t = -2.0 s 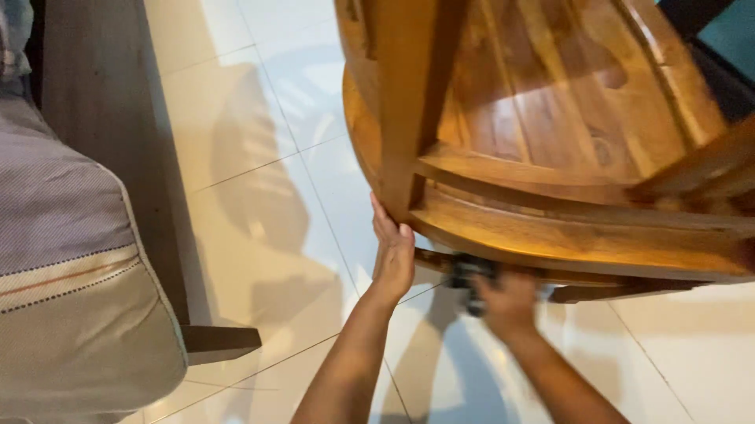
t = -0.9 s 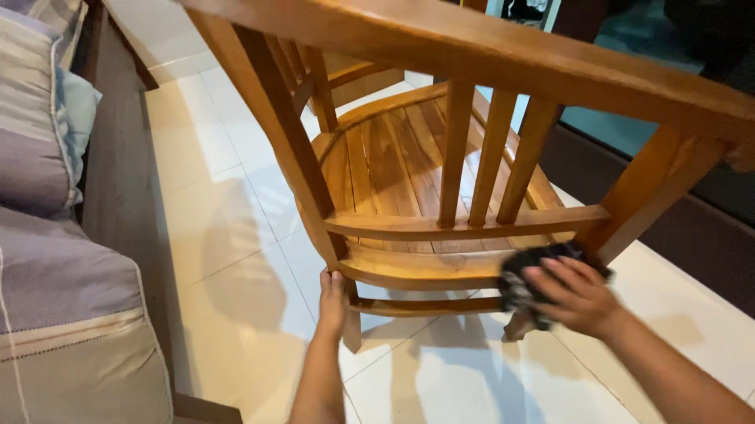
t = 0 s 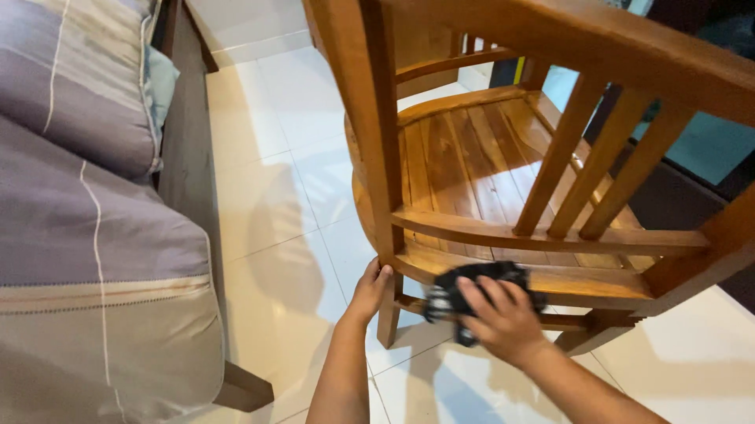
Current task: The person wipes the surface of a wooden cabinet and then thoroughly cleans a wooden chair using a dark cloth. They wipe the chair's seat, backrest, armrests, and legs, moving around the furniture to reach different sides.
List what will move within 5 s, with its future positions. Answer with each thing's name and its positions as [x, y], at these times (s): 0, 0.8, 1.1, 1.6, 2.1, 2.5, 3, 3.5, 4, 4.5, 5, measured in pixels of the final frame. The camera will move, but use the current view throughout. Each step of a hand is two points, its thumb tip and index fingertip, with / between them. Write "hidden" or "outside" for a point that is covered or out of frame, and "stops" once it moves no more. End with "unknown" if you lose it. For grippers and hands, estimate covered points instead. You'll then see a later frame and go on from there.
dark checked cloth: [474, 297] [629, 289] [573, 259] [551, 257] [534, 248] [525, 259] [605, 260] [609, 277] [711, 266] [739, 266] [628, 315]
left hand: [389, 266]/[387, 254] [406, 273]/[365, 228] [423, 268]/[371, 230] [416, 268]/[363, 234] [416, 265]/[372, 230] [414, 265]/[366, 233] [417, 265]/[373, 231] [409, 263]/[371, 233] [396, 259]/[358, 231] [399, 257]/[361, 227] [391, 256]/[358, 229]
right hand: [463, 314]/[459, 307] [598, 307]/[643, 289] [571, 267]/[577, 259] [538, 263]/[540, 260] [507, 262]/[510, 256] [514, 268]/[524, 264] [573, 266]/[594, 260] [560, 290]/[567, 277] [663, 289]/[690, 275] [666, 266]/[752, 270] [598, 320]/[638, 310]

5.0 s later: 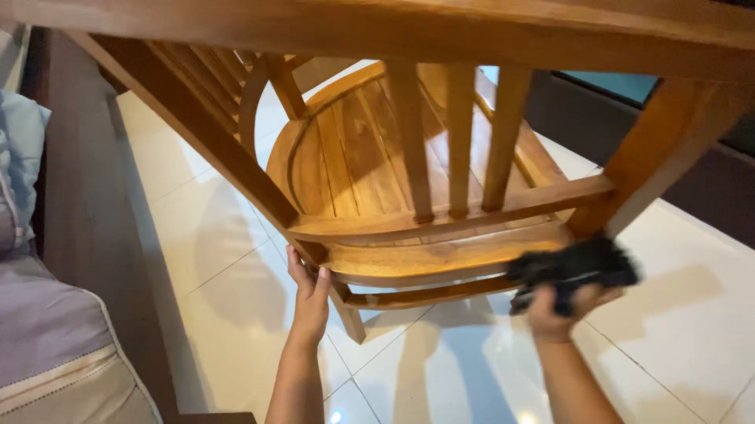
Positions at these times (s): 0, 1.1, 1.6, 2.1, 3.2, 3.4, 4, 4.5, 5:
dark checked cloth: [572, 271] [316, 294] [532, 293] [560, 291] [544, 331] [487, 337] [497, 348] [445, 342] [513, 264]
wooden slatted armchair: [413, 159] [413, 159] [415, 171] [448, 162] [433, 165] stops
left hand: [327, 268]/[291, 247] [210, 281]/[248, 248] [297, 272]/[318, 252] [376, 288]/[381, 272] [498, 389]/[497, 339] [455, 364]/[476, 299] [480, 345]/[486, 322] [353, 313]/[436, 293] [311, 273]/[317, 243]
right hand: [545, 283]/[581, 263] [304, 316]/[305, 303] [522, 305]/[532, 295] [559, 253]/[558, 243] [589, 329]/[582, 274] [505, 318]/[501, 277] [495, 296]/[521, 266] [479, 403]/[475, 355] [518, 284]/[522, 280]

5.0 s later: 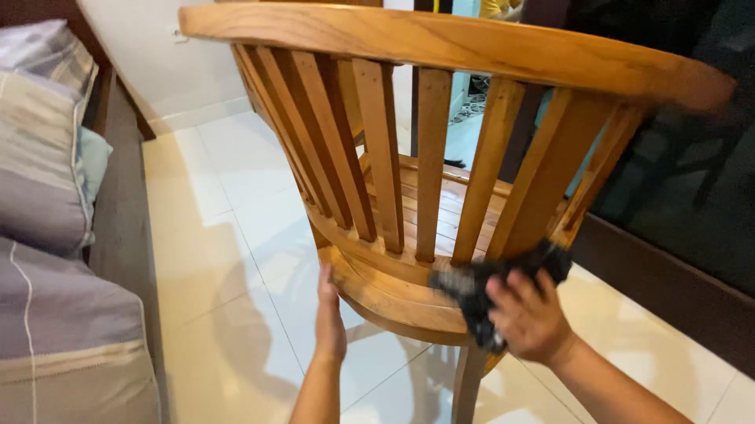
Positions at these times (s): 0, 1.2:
dark checked cloth: [493, 292] [410, 223]
left hand: [318, 289]/[325, 267] [363, 306]/[334, 278]
right hand: [496, 310]/[500, 306] [388, 248]/[364, 235]

